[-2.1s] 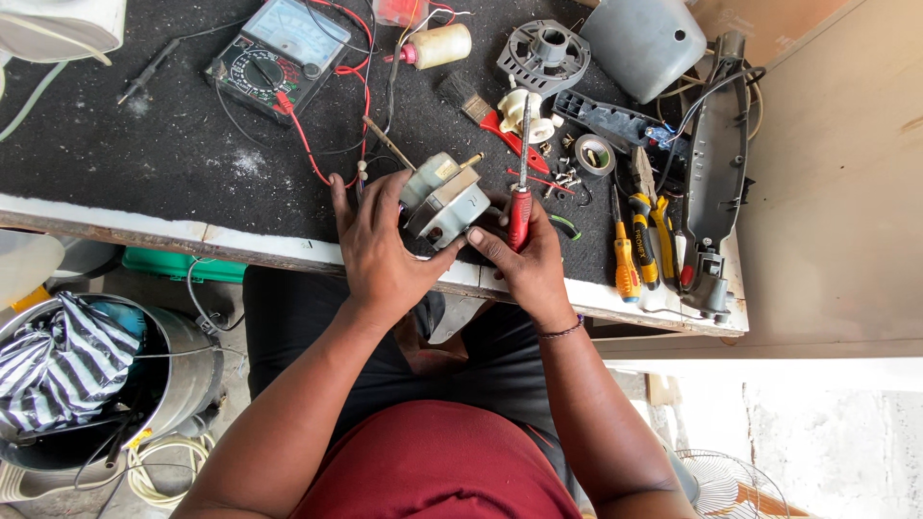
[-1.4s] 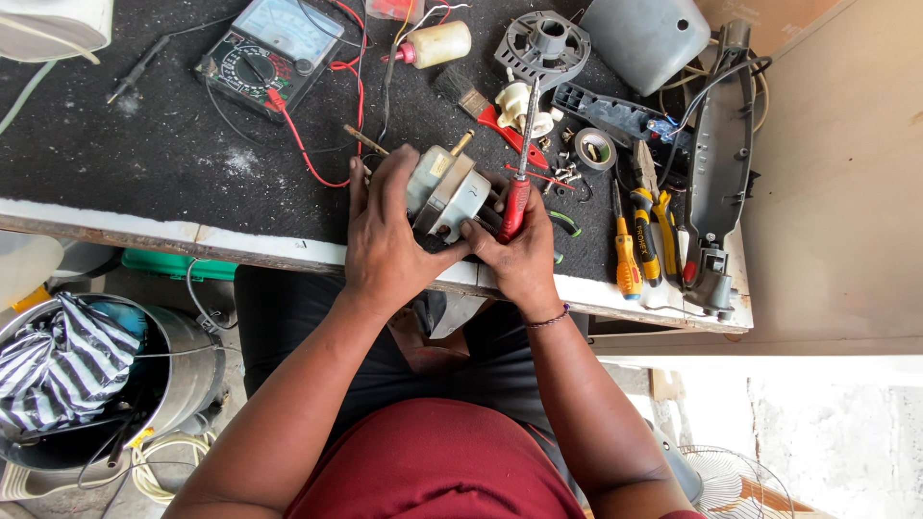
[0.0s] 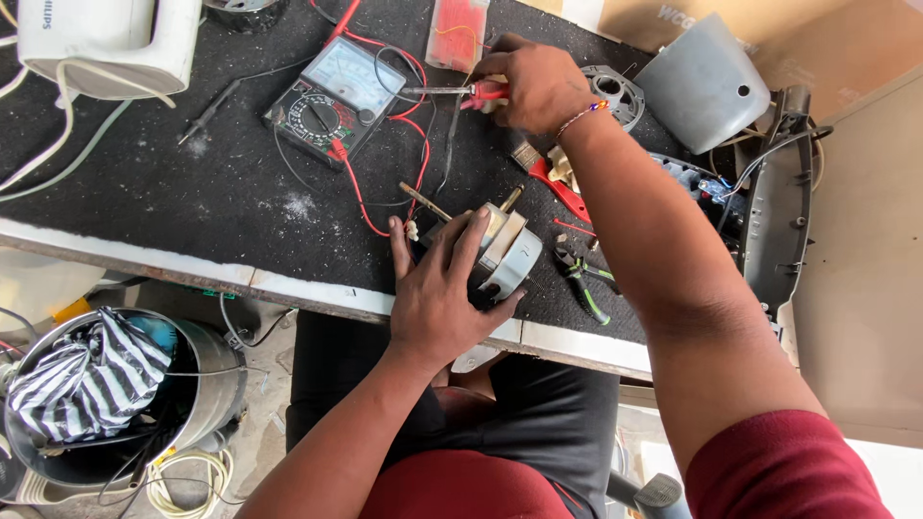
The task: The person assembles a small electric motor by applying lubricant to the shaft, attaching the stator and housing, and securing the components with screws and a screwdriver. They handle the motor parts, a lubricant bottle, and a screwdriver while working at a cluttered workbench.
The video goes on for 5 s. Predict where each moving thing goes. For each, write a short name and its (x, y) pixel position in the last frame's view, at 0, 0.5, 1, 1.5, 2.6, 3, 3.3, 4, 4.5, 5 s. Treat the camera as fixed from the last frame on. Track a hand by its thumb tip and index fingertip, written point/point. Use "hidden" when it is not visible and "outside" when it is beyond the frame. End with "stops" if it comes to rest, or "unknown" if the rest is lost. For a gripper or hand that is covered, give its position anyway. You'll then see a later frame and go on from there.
small grey electric motor: (490, 252) (492, 248) (494, 248) (494, 252) (502, 254) (502, 254) (501, 254) (503, 258) stops
red-handled screwdriver: (476, 94) (554, 15) (566, 17) (605, 212) (575, 303) (575, 303) (575, 303) (589, 294) (632, 357) (632, 357)
small lubricant bottle with red cap: (495, 65) (524, 31) (539, 35) (546, 69) hidden hidden hidden hidden hidden hidden
small metal screw: hidden hidden hidden hidden hidden hidden (619, 247) (591, 269) (569, 287) (541, 316)
left hand: (524, 287)/(485, 210) (523, 285)/(484, 208) (526, 284)/(484, 209) (525, 291)/(482, 213) (530, 300)/(491, 226) (530, 298)/(497, 233) (528, 297)/(496, 232) (530, 299)/(495, 233) (532, 302)/(490, 234) (526, 310)/(519, 273)
right hand: (501, 113)/(473, 79) (541, 43)/outside (544, 41)/(564, 16) (598, 227)/(596, 204) (606, 251)/(589, 235) (603, 242)/(603, 229) (623, 254)/(621, 246) (569, 292)/(598, 252) (565, 297)/(578, 294) (538, 322)/(542, 309)

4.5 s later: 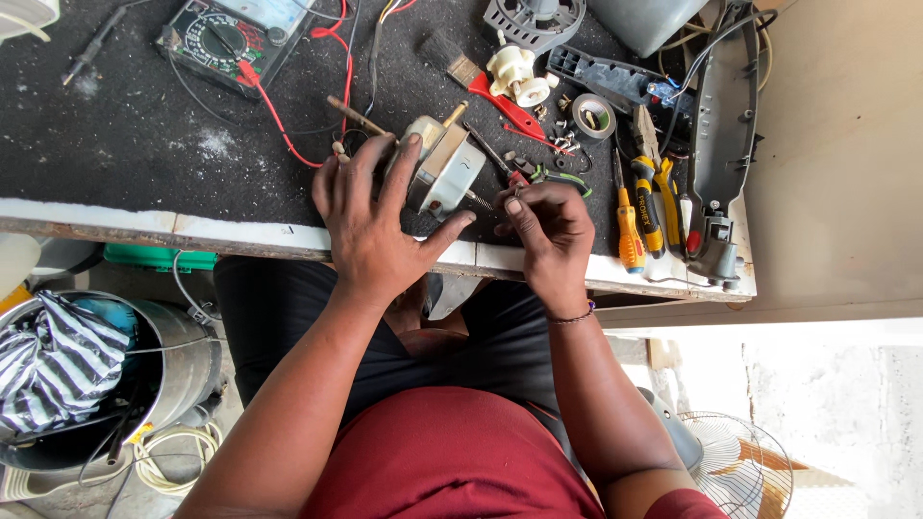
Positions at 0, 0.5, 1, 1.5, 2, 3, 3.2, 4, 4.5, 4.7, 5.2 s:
small metal screw: (512, 195) (488, 230) (468, 242) (475, 233) (471, 233) stops
left hand: (474, 211)/(418, 140) (467, 220)/(454, 180) (455, 238)/(479, 223) (465, 237)/(475, 223) stops
right hand: (510, 205)/(522, 200) (485, 236)/(489, 222) (473, 252)/(494, 234) (486, 228)/(470, 240) (475, 237)/(472, 238) (477, 234)/(472, 240) (480, 230)/(472, 240) (474, 238)/(472, 233) (468, 245)/(475, 236) (475, 240)/(473, 235) (474, 238)/(470, 237)

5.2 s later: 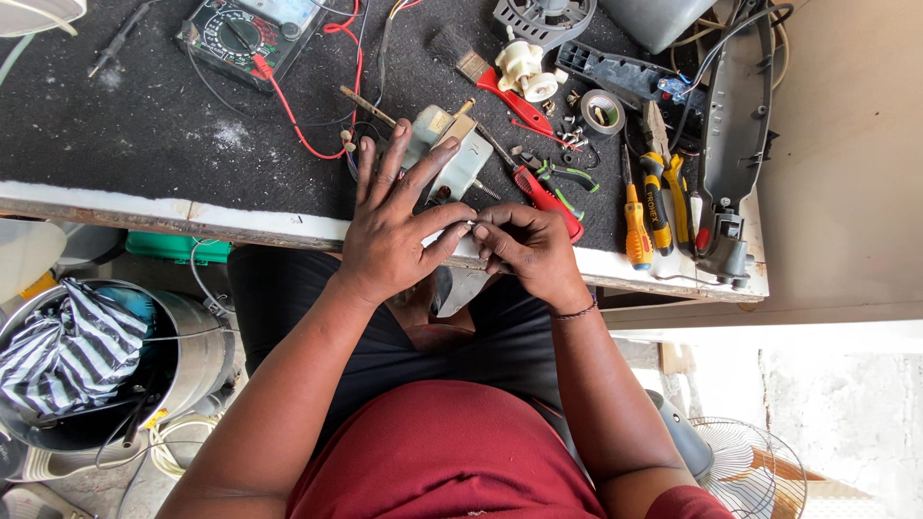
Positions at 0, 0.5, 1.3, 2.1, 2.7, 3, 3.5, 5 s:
small grey electric motor: (448, 153) (444, 143) (455, 163) (435, 167) stops
small metal screw: (472, 223) (478, 218) (502, 128) (461, 136) (465, 141) (464, 137) stops
left hand: (471, 225)/(472, 216) (476, 221)/(474, 204) (464, 95)/(462, 100) (421, 121)/(437, 127) (423, 119)/(437, 124) (427, 120)/(440, 123) (429, 119)/(441, 119) (442, 119)/(443, 115)
right hand: (478, 230)/(474, 230) (480, 228)/(477, 229) (510, 132)/(509, 129) (469, 140)/(472, 140) (474, 146)/(476, 134) (468, 141)/(474, 141) (467, 139)/(468, 137) (464, 142)/(466, 127)

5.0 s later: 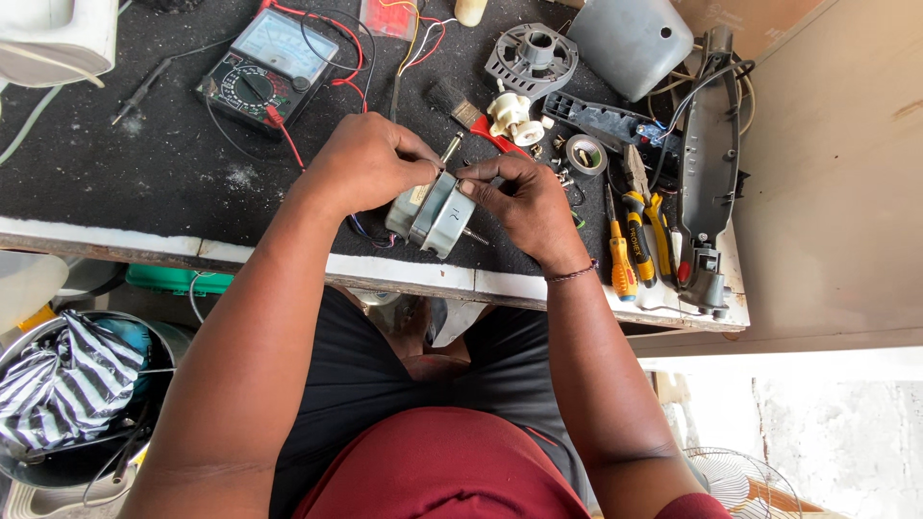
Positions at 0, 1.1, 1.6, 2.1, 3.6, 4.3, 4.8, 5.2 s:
red-handled screwdriver: hidden hidden hidden (514, 216) (542, 248) (556, 243) stops
left hand: (439, 165)/(439, 161) (480, 232)/(433, 170) (467, 232)/(441, 174) (464, 226)/(437, 169) stops
right hand: (459, 185)/(460, 172) (459, 184)/(461, 172) (468, 191)/(464, 176) (523, 232)/(533, 212) (537, 261)/(543, 239) (567, 273)/(601, 238) (585, 275)/(602, 248) (585, 265)/(602, 246)

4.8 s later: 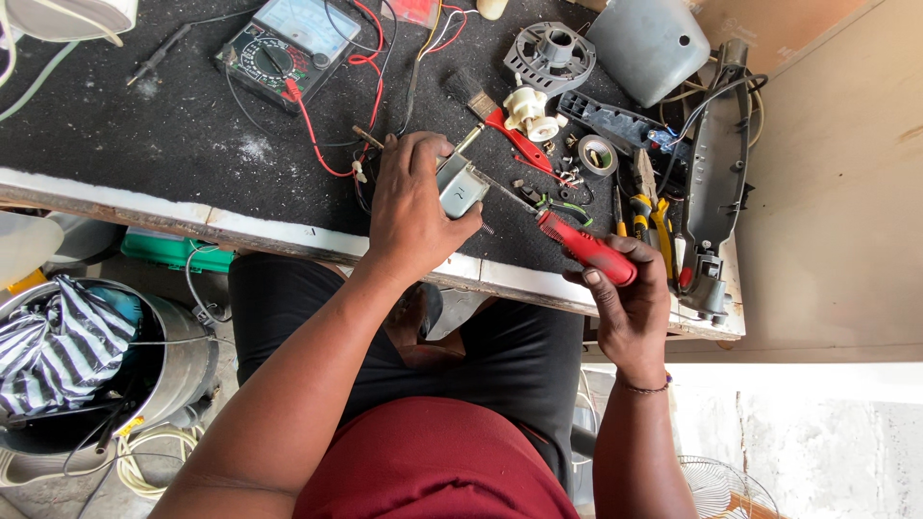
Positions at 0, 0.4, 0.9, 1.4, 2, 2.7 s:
right hand: (592, 270)/(610, 244) (593, 260)/(610, 243) (609, 247)/(608, 238) (616, 246)/(611, 242) (606, 253)/(601, 250) (607, 258)/(614, 242)

